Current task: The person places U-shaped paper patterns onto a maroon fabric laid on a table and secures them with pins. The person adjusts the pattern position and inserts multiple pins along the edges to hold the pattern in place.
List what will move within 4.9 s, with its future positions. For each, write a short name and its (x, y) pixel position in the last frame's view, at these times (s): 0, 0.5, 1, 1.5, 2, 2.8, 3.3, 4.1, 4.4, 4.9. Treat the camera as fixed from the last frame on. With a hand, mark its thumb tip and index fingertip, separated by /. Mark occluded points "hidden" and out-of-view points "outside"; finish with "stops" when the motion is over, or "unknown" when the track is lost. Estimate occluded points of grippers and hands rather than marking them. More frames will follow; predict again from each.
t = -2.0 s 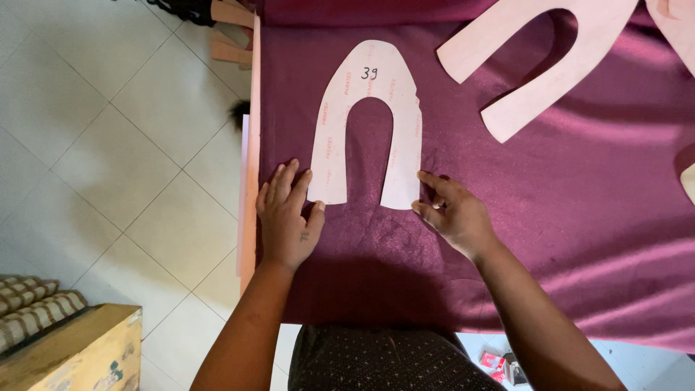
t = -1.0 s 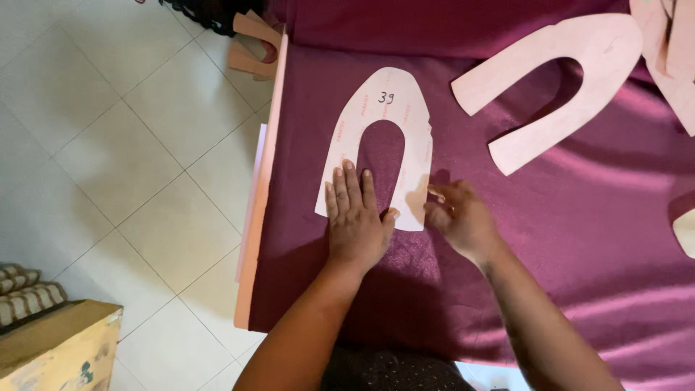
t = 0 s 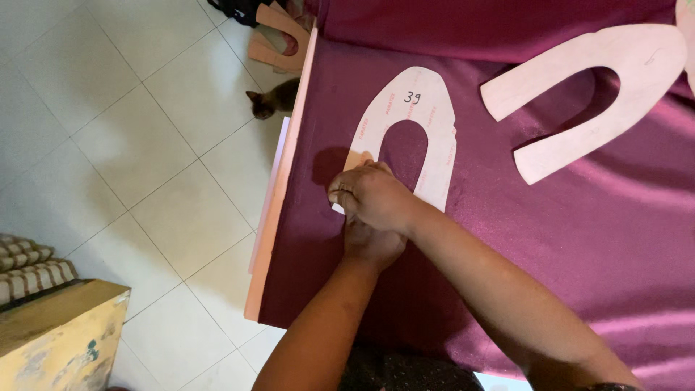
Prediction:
thin marking stick: (339, 194) hidden hidden hidden hidden hidden hidden (439, 128) (438, 135) (437, 136)
left hand: (413, 217)/(392, 184) (401, 209)/(392, 187) (408, 207)/(375, 166) (397, 214)/(375, 148) (386, 221)/(403, 140) (379, 218)/(413, 148) (377, 219)/(412, 146) (375, 213)/(408, 142) (375, 213)/(407, 140) (382, 215)/(407, 139)
right hand: (336, 199)/(333, 197) (334, 185)/(334, 187) (335, 154)/(335, 157) (354, 100)/(354, 103) (370, 82)/(372, 82) (414, 71)/(415, 70) (437, 87)/(436, 90) (442, 122)/(441, 123) (445, 136)/(444, 133) (442, 157)/(439, 155)

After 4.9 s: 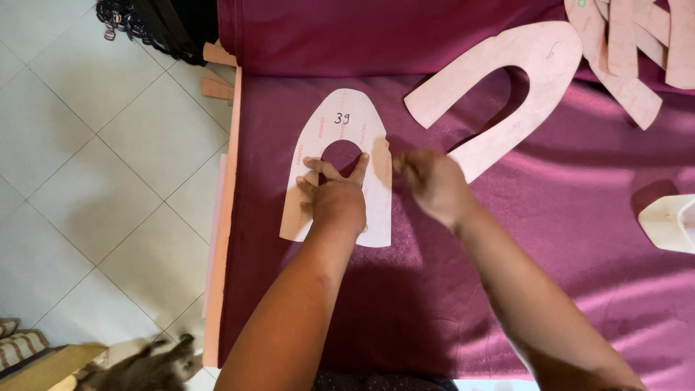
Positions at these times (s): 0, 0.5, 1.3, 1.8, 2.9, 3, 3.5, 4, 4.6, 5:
thin marking stick: (392, 149) (391, 151) (392, 205) (393, 243) (374, 240) (364, 238) (370, 237) (377, 237) (402, 238) (404, 191)
left hand: (353, 233)/(365, 155) (355, 234)/(363, 153) (355, 232)/(362, 153) (356, 229)/(362, 150) (358, 222)/(350, 143) (358, 221)/(346, 142) (364, 218)/(346, 145) (372, 220)/(349, 143) (371, 220)/(348, 146) (369, 220)/(335, 152)
right hand: (400, 169)/(397, 167) (400, 158)/(397, 160) (396, 220)/(394, 223) (397, 249)/(397, 245) (377, 246)/(374, 240) (372, 247)/(369, 241) (387, 244)/(387, 243) (377, 244)/(379, 241) (405, 237)/(408, 238) (403, 196)/(405, 194)

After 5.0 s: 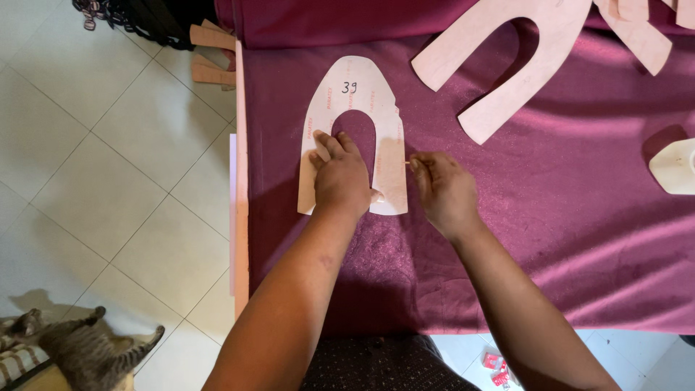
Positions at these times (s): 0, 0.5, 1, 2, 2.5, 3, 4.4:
thin marking stick: (410, 163) (395, 179) (379, 196) hidden hidden hidden (354, 165)
left hand: (377, 195)/(337, 129) (338, 179)/(330, 131) (336, 174)/(332, 132) (375, 198)/(333, 139) (378, 199)/(336, 143) (379, 202)/(342, 149) (332, 178)/(341, 155)
right hand: (410, 168)/(411, 166) (382, 177)/(384, 178) (380, 200)/(382, 199) (382, 144)/(386, 148) (383, 139)/(388, 142) (377, 104)/(381, 104) (356, 166)/(356, 169)

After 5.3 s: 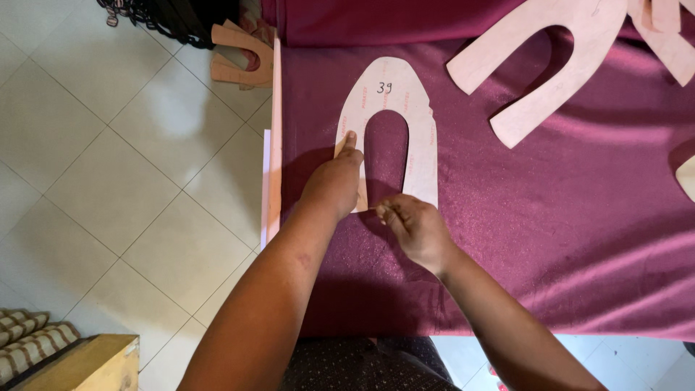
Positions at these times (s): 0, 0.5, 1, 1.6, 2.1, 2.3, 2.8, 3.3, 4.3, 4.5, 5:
U-shaped paper pattern marked 39: (384, 97) (384, 97) (384, 97) (384, 97) (384, 97) (384, 97) (384, 97) (384, 97) (526, 109) (613, 144) (526, 273)
thin marking stick: (376, 209) (374, 210) (360, 207) (367, 207) (372, 207) (373, 206) (366, 130) hidden hidden hidden hidden
left hand: (339, 184)/(354, 163) (336, 176)/(352, 155) (346, 171)/(357, 154) (340, 179)/(354, 152) (346, 190)/(354, 155) (346, 190)/(352, 154) (339, 189)/(353, 138) (341, 167)/(355, 137) (367, 240)/(364, 207) (356, 237)/(354, 207) (336, 220)/(309, 191)
right hand: (382, 210)/(379, 207) (380, 214)/(379, 210) (360, 213)/(358, 208) (350, 216)/(350, 210) (372, 211)/(373, 207) (374, 207)/(377, 206) (371, 121)/(369, 119) (399, 112)/(403, 110) (522, 202)/(526, 193) (586, 244)/(581, 233) (589, 226)/(611, 221)

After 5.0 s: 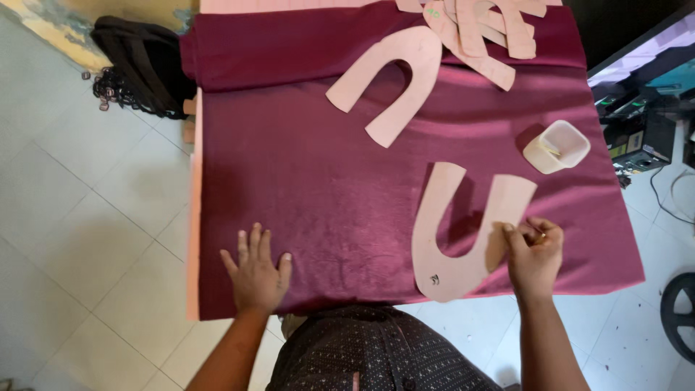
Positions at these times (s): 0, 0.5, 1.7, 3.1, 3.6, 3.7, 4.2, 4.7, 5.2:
U-shaped paper pattern marked 39: (443, 269) (432, 272) (421, 298) (383, 236) (398, 226) (398, 227) (389, 233) (385, 238) (384, 240)
thin marking stick: hidden (474, 253) (459, 280) (442, 210) (457, 204) (460, 203) (448, 200) (444, 204) (440, 203)
left hand: (289, 251)/(264, 228) (283, 245)/(264, 226) (410, 161)/(413, 142) (326, 220)/(334, 202) (378, 300)/(385, 274) (385, 317)/(396, 297) (337, 237)/(336, 225) (335, 231)/(340, 212) (343, 233)/(335, 210)
right hand: (508, 230)/(526, 223) (458, 250)/(475, 241) (443, 281)/(457, 268) (418, 213)/(424, 211) (435, 202)/(441, 198) (436, 202)/(441, 198) (424, 205)/(432, 198) (420, 214)/(431, 200) (417, 215)/(428, 203)

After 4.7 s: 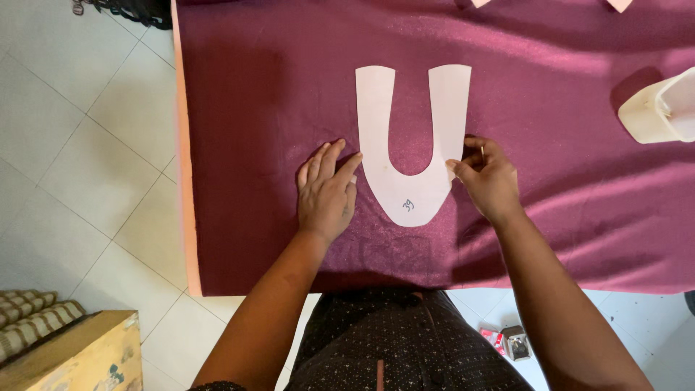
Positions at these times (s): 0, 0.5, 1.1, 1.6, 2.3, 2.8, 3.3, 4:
left hand: (352, 178)/(358, 155) (361, 181)/(353, 154) (355, 176)/(353, 147) (348, 174)/(354, 150) (365, 184)/(355, 150) (368, 186)/(356, 152) (372, 192)/(360, 159) (366, 186)/(355, 151)

